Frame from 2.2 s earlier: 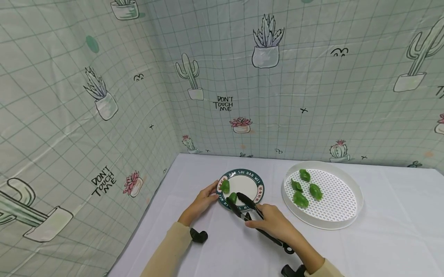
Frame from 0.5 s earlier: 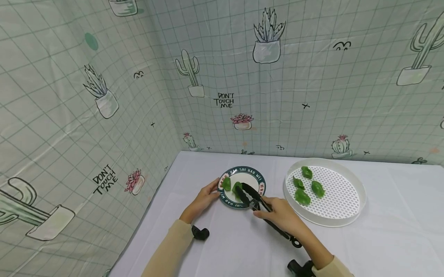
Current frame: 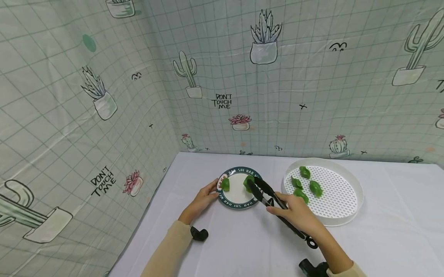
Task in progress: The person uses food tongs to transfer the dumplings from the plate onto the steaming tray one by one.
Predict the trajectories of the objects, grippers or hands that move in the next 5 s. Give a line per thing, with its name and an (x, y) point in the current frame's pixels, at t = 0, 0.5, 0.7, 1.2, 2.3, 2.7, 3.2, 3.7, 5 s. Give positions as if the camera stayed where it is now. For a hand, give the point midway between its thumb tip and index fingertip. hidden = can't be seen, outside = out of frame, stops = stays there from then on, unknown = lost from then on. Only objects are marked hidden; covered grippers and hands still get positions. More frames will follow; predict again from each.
black food tongs: (278, 207) (301, 203) (310, 201) (342, 198) (346, 195) (344, 191) (306, 191) (268, 198) (246, 210)
green dumpling: (249, 182) (269, 175) (279, 172) (310, 168) (319, 171) (319, 175) stops
right hand: (271, 198) (292, 193) (303, 191) (332, 188) (339, 185) (336, 182) (299, 181) (262, 189) (237, 204)

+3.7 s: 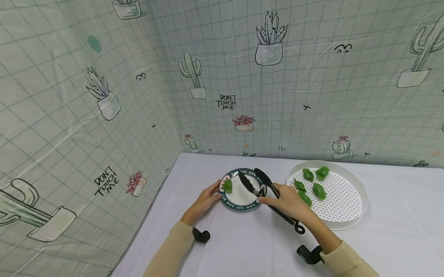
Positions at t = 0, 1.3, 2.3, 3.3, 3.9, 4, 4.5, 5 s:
black food tongs: (273, 199) (250, 210) (271, 212) (334, 220) (362, 224) (362, 223) (363, 223) (359, 218)
green dumpling: (228, 186) (228, 186) (240, 182) (298, 180) (333, 183) stops
right hand: (266, 189) (241, 205) (262, 201) (323, 207) (355, 209) (355, 210) (357, 210) (355, 203)

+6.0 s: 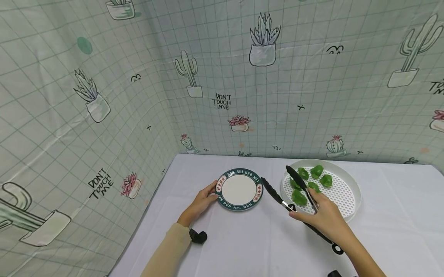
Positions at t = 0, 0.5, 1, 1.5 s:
black food tongs: (305, 209) (275, 213) (264, 212) (262, 211)
right hand: (300, 199) (271, 203) (261, 203) (258, 203)

